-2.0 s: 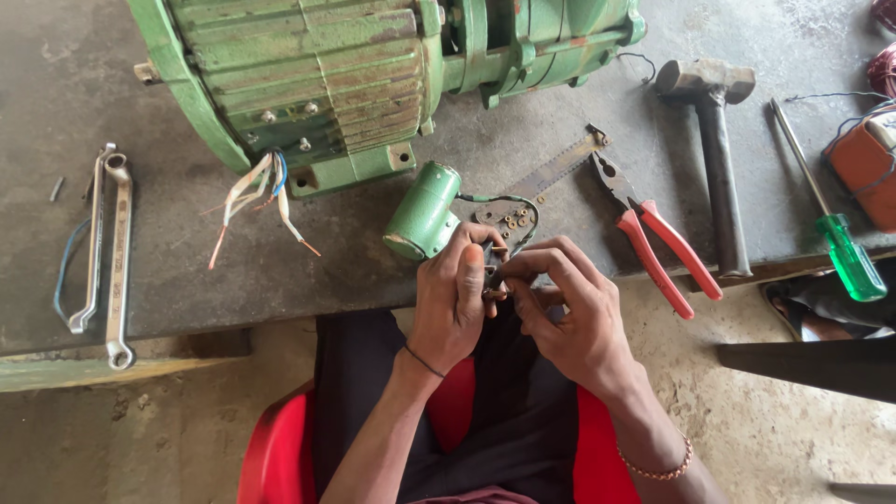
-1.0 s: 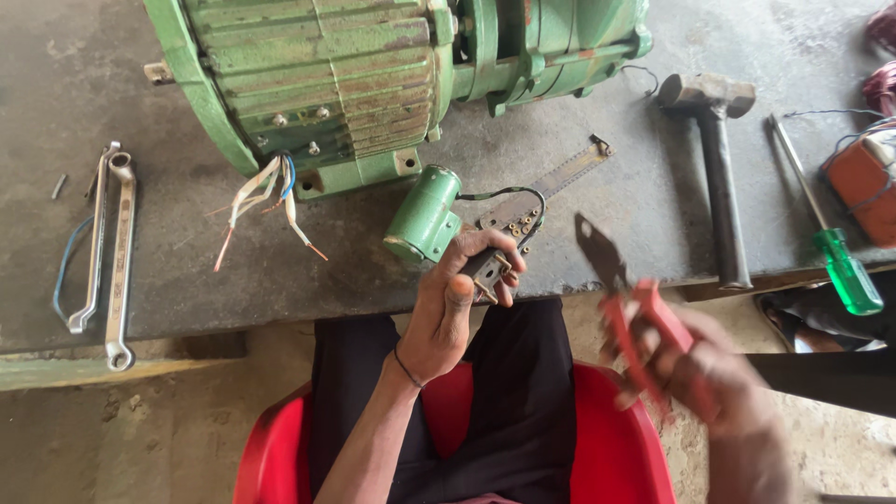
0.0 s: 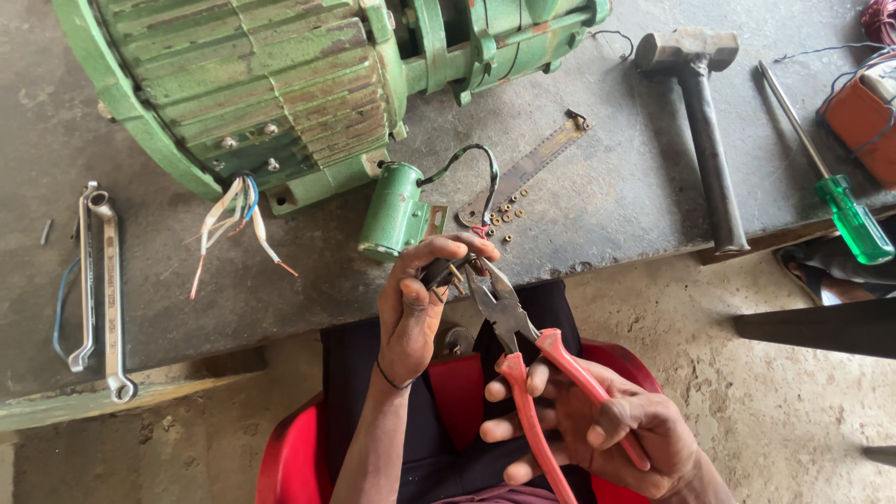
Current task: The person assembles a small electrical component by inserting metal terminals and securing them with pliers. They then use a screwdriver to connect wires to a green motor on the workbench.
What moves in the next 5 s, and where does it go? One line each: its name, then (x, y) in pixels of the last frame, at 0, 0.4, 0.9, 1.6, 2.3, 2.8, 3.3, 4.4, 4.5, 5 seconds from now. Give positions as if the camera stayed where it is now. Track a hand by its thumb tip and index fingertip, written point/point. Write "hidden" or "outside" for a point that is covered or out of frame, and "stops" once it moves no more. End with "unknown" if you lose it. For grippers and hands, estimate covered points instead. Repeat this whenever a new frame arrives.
red-handled pliers: (524, 347) (525, 372) (529, 390) (503, 373) (519, 373) (502, 376) (497, 371) (598, 202) stops
black terminal block with brass studs: (444, 273) (438, 292) (430, 312) (402, 297) (395, 295) (386, 295) (390, 303) (398, 276) (402, 263) (409, 253)
left hand: (404, 291)/(459, 251) (401, 313)/(457, 260) (413, 345)/(467, 279) (369, 323)/(432, 269) (364, 327)/(426, 266) (351, 320)/(413, 267) (360, 336)/(421, 274) (390, 305)/(412, 239) (393, 299)/(414, 234) (418, 277)/(422, 222)
right hand: (607, 442)/(535, 383) (592, 475)/(545, 418) (563, 492)/(516, 420) (583, 491)/(504, 418) (536, 469)/(496, 389) outside/(487, 418) (553, 486)/(494, 429) (453, 288)/(454, 257) (436, 282)/(436, 254) (455, 269)/(456, 246)

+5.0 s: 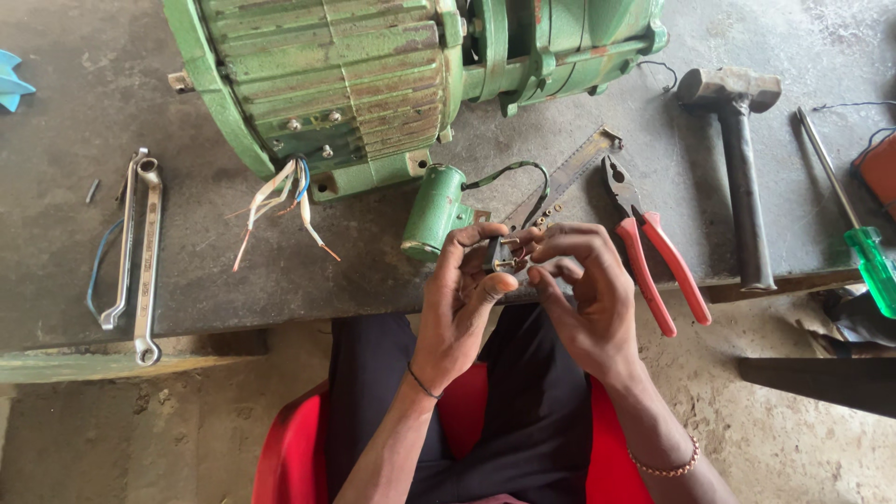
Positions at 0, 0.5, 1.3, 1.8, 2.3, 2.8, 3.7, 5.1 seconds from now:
black terminal block with brass studs: (494, 258) (509, 256) (513, 251) (517, 257) (522, 264) (520, 266) stops
left hand: (509, 280)/(504, 231) (528, 281)/(516, 232) (533, 275)/(516, 228) (545, 283)/(522, 229) (554, 293)/(527, 235) (553, 295)/(525, 237) (549, 296)/(519, 238) (553, 300)/(521, 243)
right hand: (532, 275)/(538, 256) (547, 266)/(546, 244) (536, 258)/(538, 242) (538, 264)/(542, 249) (544, 271)/(544, 257) (540, 274)/(543, 256) stops

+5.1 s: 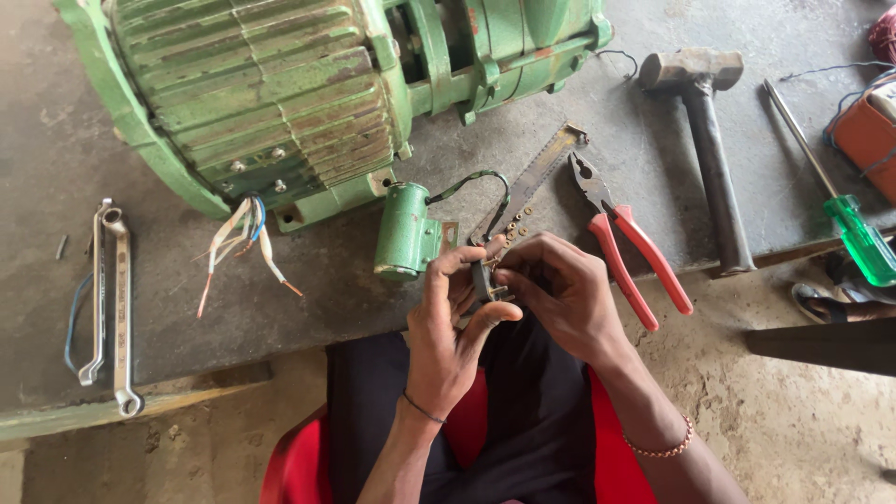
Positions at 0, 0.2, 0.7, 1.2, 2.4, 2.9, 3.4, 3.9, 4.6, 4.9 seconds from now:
black terminal block with brass studs: (483, 281) (486, 281) (487, 283) (485, 283) (483, 285) (485, 286) (489, 290) (491, 291) (492, 288) (435, 289)
left hand: (516, 309)/(481, 255) (516, 309)/(483, 255) (517, 308)/(485, 254) (520, 308)/(485, 257) (516, 311)/(482, 260) (517, 311)/(480, 260) (521, 315)/(487, 264) (524, 317)/(488, 263) (516, 313)/(481, 263) (433, 321)/(419, 258)
right hand: (502, 280)/(503, 262) (524, 280)/(521, 254) (515, 278)/(512, 260) (506, 274)/(503, 258) (502, 276)/(506, 260) (503, 282)/(503, 266) (519, 293)/(519, 272) (525, 283)/(520, 263) (533, 266)/(523, 254) (532, 275)/(533, 263)

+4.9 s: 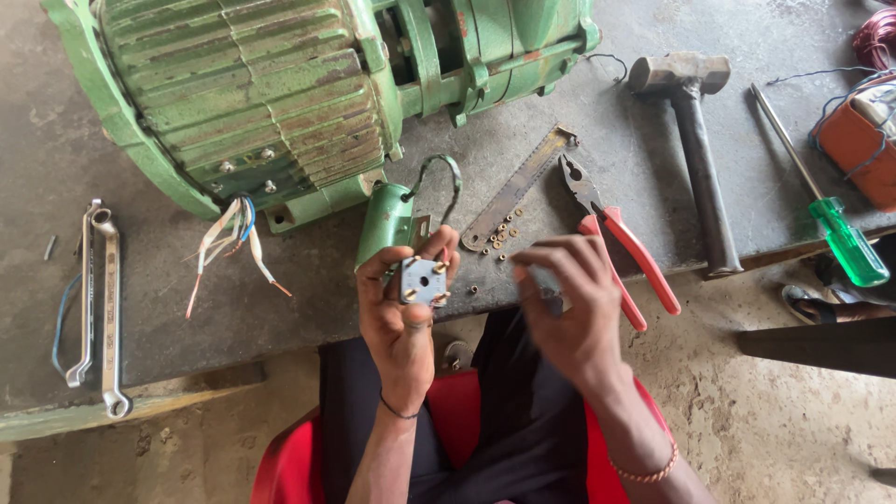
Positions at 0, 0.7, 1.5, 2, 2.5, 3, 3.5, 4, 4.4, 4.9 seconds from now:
red-handled pliers: (601, 220) (601, 220) (601, 220) (601, 220) (601, 220) (601, 220) (601, 220) (601, 220) (596, 226) (590, 353)
black terminal block with brass studs: (424, 281) (446, 290) (438, 289) (432, 285) (399, 330) (395, 366) (394, 378) (396, 387) (336, 386) (330, 371)
left hand: (421, 312)/(408, 252) (456, 328)/(445, 256) (415, 304)/(434, 243) (423, 311)/(436, 248) (341, 339)/(408, 298) (340, 390)/(397, 328) (348, 413)/(396, 342) (341, 407)/(406, 348) (282, 370)/(354, 369) (290, 365)/(362, 359)
right hand: (519, 269)/(520, 257) (474, 298)/(467, 269) (503, 253)/(506, 224) (452, 323)/(453, 292) (435, 359)/(438, 337) (427, 393)/(427, 370) (420, 404)/(423, 383) (448, 402)/(446, 390) (560, 313)/(591, 263) (622, 478)/(543, 382)

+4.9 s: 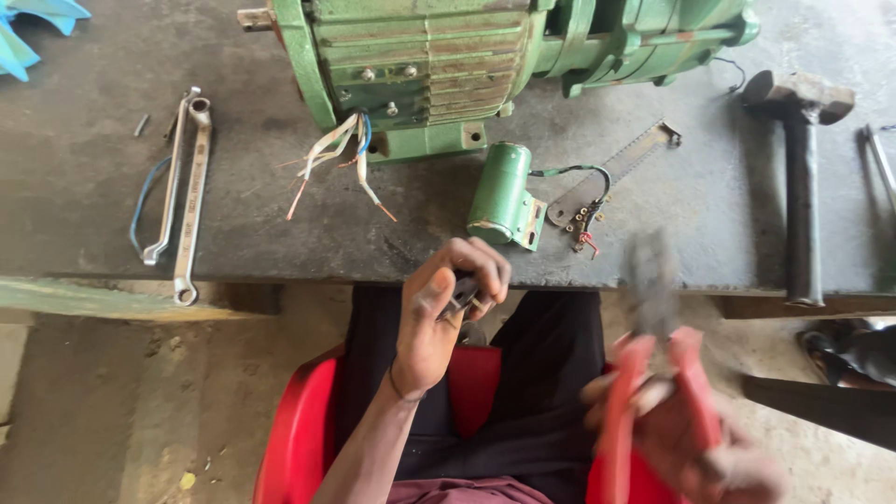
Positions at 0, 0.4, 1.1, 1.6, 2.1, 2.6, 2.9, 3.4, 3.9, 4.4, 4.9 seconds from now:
red-handled pliers: (658, 347) (526, 419) (536, 406) (555, 383) (683, 281) (676, 236) stops
black terminal block with brass studs: (463, 291) (483, 308) (491, 309) (481, 301) (458, 302) (511, 306) (523, 266) (542, 235) (552, 208) (535, 229) (542, 230)
left hand: (438, 273)/(487, 290) (455, 284)/(509, 301) (493, 320)/(515, 315) (498, 296)/(513, 298) (440, 282)/(483, 276) (507, 299)/(537, 265) (520, 264)/(554, 239) (549, 229)/(582, 215) (553, 199)/(585, 187) (530, 211)/(567, 201) (535, 209)/(571, 217)
right hand: (711, 456)/(623, 359) outside/(549, 499) (580, 480)/(538, 417) (606, 444)/(576, 396) (694, 365)/(686, 295) (532, 320)/(537, 301) (538, 292)/(535, 278) (552, 254)/(552, 247) (555, 234)/(564, 215) (539, 256)/(546, 234) (557, 240)/(569, 227)

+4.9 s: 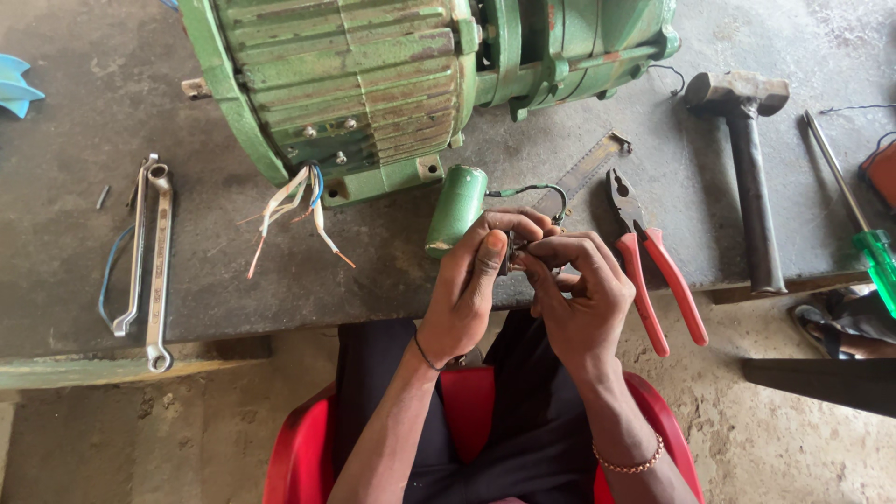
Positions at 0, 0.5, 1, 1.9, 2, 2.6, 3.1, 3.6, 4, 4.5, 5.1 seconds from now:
red-handled pliers: (640, 239) (640, 239) (640, 239) (640, 239) (640, 239) (644, 251) (544, 403) (534, 389) (554, 382) (525, 399) (555, 381)
black terminal block with brass studs: (508, 252) (515, 250) (512, 257) (515, 263) (516, 261) (474, 268) (479, 278) (482, 291) (491, 294) (466, 301) (486, 309)
left hand: (497, 235)/(533, 237) (507, 235)/(536, 231) (508, 240)/(533, 236) (521, 246)/(537, 234) (519, 246)/(535, 234) (446, 240)/(494, 250) (461, 241)/(496, 271) (468, 256)/(499, 287) (480, 263)/(504, 292) (461, 270)/(485, 298) (487, 283)/(505, 309)
right hand: (526, 258)/(534, 245) (527, 267)/(525, 258) (518, 275)/(517, 265) (527, 268)/(519, 266) (527, 268)/(519, 261) (656, 317)/(671, 284) outside/(545, 404) (636, 495)/(563, 454) (604, 490)/(561, 386) outside/(528, 440) (609, 463)/(554, 397)

